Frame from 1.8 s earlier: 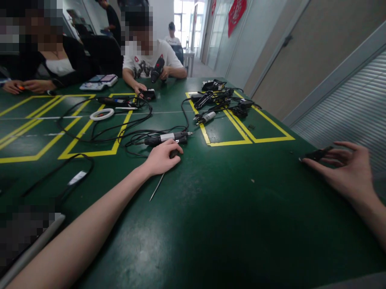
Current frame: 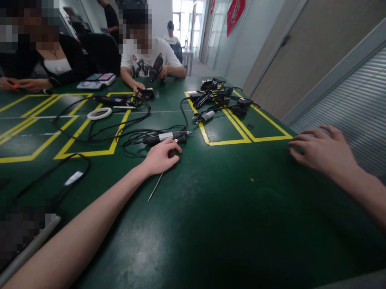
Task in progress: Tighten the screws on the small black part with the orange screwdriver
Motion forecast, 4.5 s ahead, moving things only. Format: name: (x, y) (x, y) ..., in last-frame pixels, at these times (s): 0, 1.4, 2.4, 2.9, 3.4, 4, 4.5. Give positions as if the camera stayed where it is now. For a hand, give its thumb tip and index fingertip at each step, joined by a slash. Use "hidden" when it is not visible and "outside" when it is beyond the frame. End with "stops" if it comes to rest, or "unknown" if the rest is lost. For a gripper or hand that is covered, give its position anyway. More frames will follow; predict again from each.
right hand: (289, 148)/(288, 151) (327, 149)/(327, 151) (310, 157)/(314, 159) (313, 156)/(317, 160) (312, 157)/(317, 160) (313, 157)/(316, 159) (314, 158)/(319, 160)

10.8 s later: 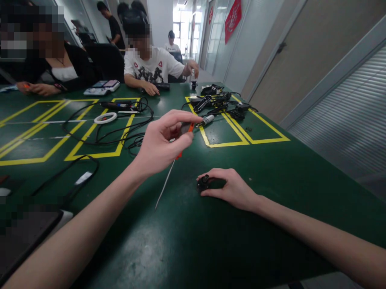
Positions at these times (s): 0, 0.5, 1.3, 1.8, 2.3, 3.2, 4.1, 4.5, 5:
small black part: (208, 183) (177, 178) (169, 174) (175, 176) (177, 176) (178, 179) (183, 181) stops
orange and black screwdriver: (178, 155) (190, 156) (196, 143) (189, 148) (191, 151) (192, 154) (199, 160) (201, 161) (205, 161)
left hand: (190, 135)/(202, 125) (198, 138)/(204, 129) (180, 177)/(177, 167) (188, 183)/(186, 178) (186, 186)/(185, 178) (184, 189)/(182, 180) (189, 191)/(183, 183) (185, 193)/(184, 182) (186, 193)/(185, 181)
right hand: (199, 195)/(197, 184) (186, 179)/(181, 163) (195, 152)/(191, 144) (184, 155)/(184, 148) (188, 156)/(185, 132) (188, 161)/(187, 119) (193, 157)/(190, 135) (198, 153)/(188, 131) (204, 150)/(193, 135)

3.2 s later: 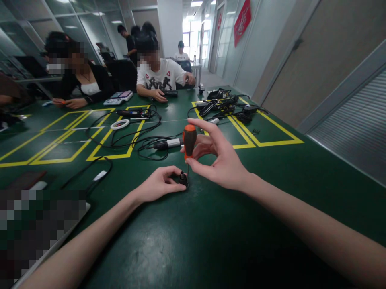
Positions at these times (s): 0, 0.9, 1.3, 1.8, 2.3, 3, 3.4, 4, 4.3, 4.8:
small black part: (181, 179) (186, 181) (186, 183) (186, 183) (186, 182) (185, 182) (185, 181) (186, 180) (187, 180) (189, 179)
orange and black screwdriver: (189, 154) (193, 159) (193, 160) (196, 159) (196, 159) (192, 162) (192, 162) (193, 158) (195, 158) (200, 155)
left hand: (187, 189)/(186, 180) (191, 191)/(186, 184) (187, 192)/(187, 182) (188, 193)/(188, 182) (186, 190)/(191, 181) (191, 191)/(191, 181) (190, 191)/(190, 178) (191, 189)/(191, 177) (194, 189)/(195, 180) (196, 188)/(196, 179)
right hand: (186, 161)/(184, 123) (189, 157)/(184, 137) (192, 152)/(182, 133) (195, 150)/(186, 137) (200, 145)/(183, 134) (188, 157)/(179, 138) (189, 154)/(180, 139) (193, 149)/(181, 130) (192, 149)/(184, 137) (196, 146)/(190, 138)

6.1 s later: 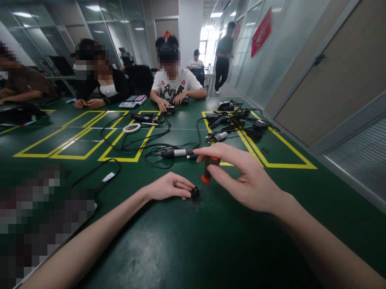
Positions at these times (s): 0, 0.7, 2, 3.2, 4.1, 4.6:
left hand: (193, 198)/(197, 192) (194, 197)/(200, 187) (192, 199)/(195, 189) (198, 206)/(202, 193) (193, 201)/(199, 183) (193, 198)/(194, 191)
right hand: (208, 167)/(189, 157) (206, 168)/(193, 157) (205, 168)/(195, 161) (208, 166)/(196, 159) (204, 167)/(194, 157) (205, 170)/(194, 165)

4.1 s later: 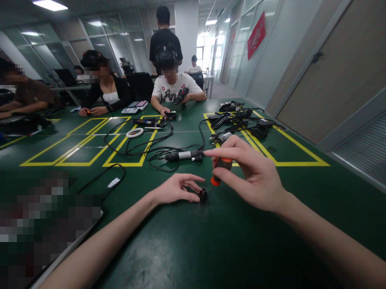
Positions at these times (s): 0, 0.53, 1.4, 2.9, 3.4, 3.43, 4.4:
left hand: (202, 204)/(206, 186) (202, 201)/(202, 194) (204, 207)/(207, 196) (206, 208)/(207, 195) (203, 205)/(202, 194) (203, 206)/(202, 194) (202, 208)/(203, 197)
right hand: (214, 167)/(203, 157) (214, 170)/(204, 165) (219, 166)/(202, 157) (213, 171)/(203, 164) (216, 171)/(200, 162) (214, 171)/(200, 162) (219, 168)/(198, 158)

